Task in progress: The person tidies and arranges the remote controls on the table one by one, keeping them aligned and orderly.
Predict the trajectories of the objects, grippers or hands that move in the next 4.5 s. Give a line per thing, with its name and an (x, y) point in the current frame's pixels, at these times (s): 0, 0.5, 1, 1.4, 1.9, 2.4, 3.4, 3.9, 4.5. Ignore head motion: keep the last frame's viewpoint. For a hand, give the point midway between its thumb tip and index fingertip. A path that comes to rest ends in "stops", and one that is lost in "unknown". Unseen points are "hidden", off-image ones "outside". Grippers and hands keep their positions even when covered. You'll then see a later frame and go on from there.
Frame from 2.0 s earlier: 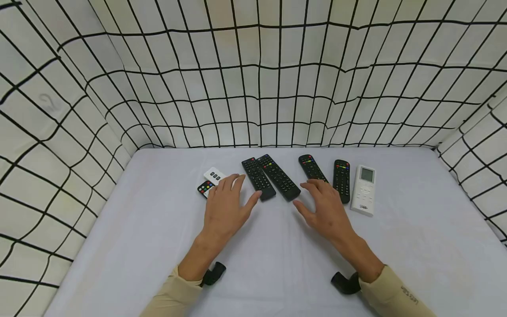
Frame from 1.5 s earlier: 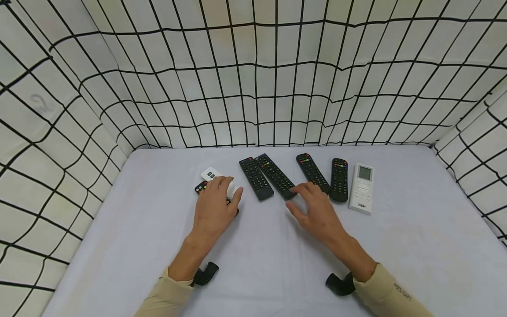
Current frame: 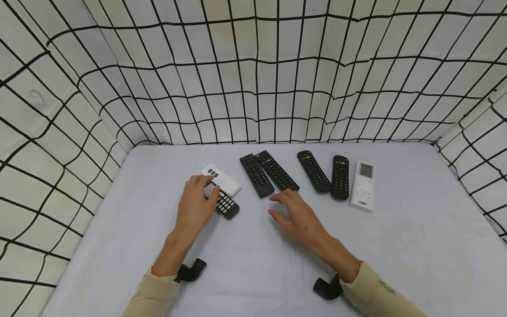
left hand: (206, 183) (202, 183) (199, 183) (194, 183) (190, 184) (189, 185) stops
right hand: (260, 206) (253, 209) (249, 209) (243, 211) (238, 212) (232, 212) (229, 211) (225, 212) (223, 213)

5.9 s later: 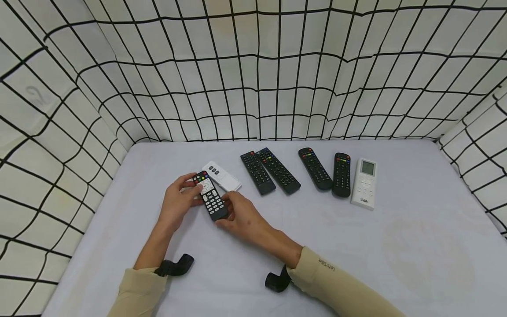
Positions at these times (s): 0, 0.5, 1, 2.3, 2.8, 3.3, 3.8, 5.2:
black remote with white buttons: (211, 195) (207, 196) (205, 197) (195, 198) (191, 197) (187, 198) (182, 198) (179, 198)
left hand: (190, 179) (189, 178) (188, 179) (182, 181) (179, 182) (177, 183) (172, 184) (170, 186)
right hand: (209, 211) (205, 210) (203, 211) (189, 213) (186, 211) (183, 211) (176, 212) (173, 211)

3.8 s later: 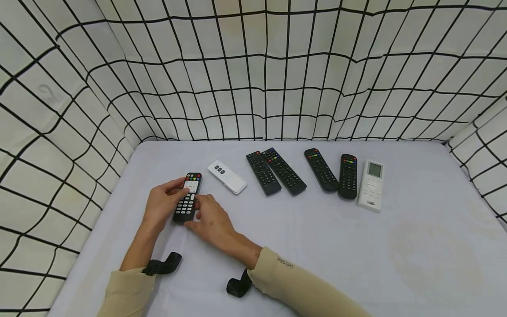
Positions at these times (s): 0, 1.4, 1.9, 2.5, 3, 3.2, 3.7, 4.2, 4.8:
left hand: (178, 183) (176, 185) (176, 185) (176, 184) (175, 183) (172, 179) (188, 173) (198, 173) (205, 173)
right hand: (182, 210) (178, 209) (178, 209) (179, 209) (181, 207) (185, 204) (202, 196) (215, 190) (226, 184)

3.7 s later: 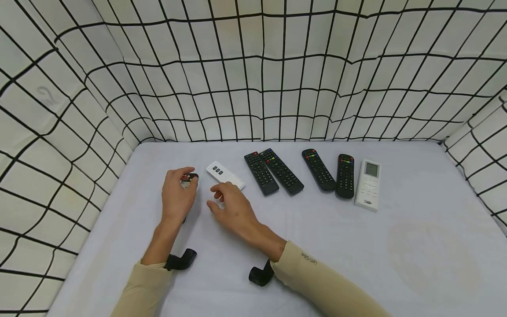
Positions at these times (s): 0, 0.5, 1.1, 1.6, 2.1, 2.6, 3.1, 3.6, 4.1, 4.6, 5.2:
left hand: (186, 174) (196, 174) (203, 174) (203, 172) (201, 169) (202, 169) (205, 171) (204, 173) stops
right hand: (201, 196) (213, 190) (224, 185) (226, 186) (228, 185) (227, 186) (228, 186) (227, 188) (226, 193) (226, 195) (224, 197)

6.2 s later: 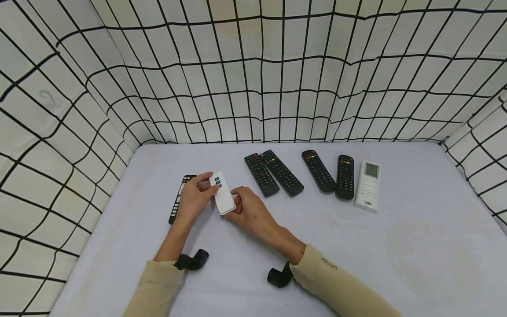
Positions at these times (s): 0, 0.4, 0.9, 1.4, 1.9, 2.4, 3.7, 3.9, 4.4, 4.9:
small white remote: (223, 193) (221, 194) (219, 195) (218, 197) (217, 199) stops
right hand: (219, 205) (218, 205) (217, 208) (215, 210) (214, 212) (212, 213) (208, 214) (208, 215) (208, 215) (220, 207)

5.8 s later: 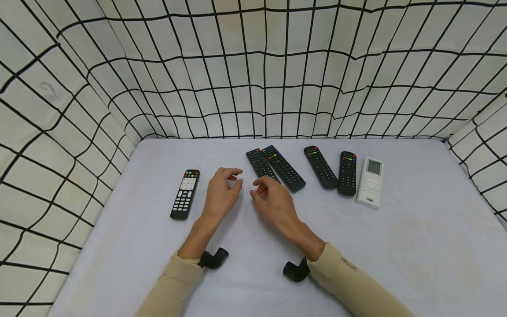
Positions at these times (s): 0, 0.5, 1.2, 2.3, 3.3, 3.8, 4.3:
left hand: (233, 176) (239, 173) (242, 170) (242, 164) stops
right hand: (243, 188) (251, 186) (256, 185) (260, 184) (265, 183) stops

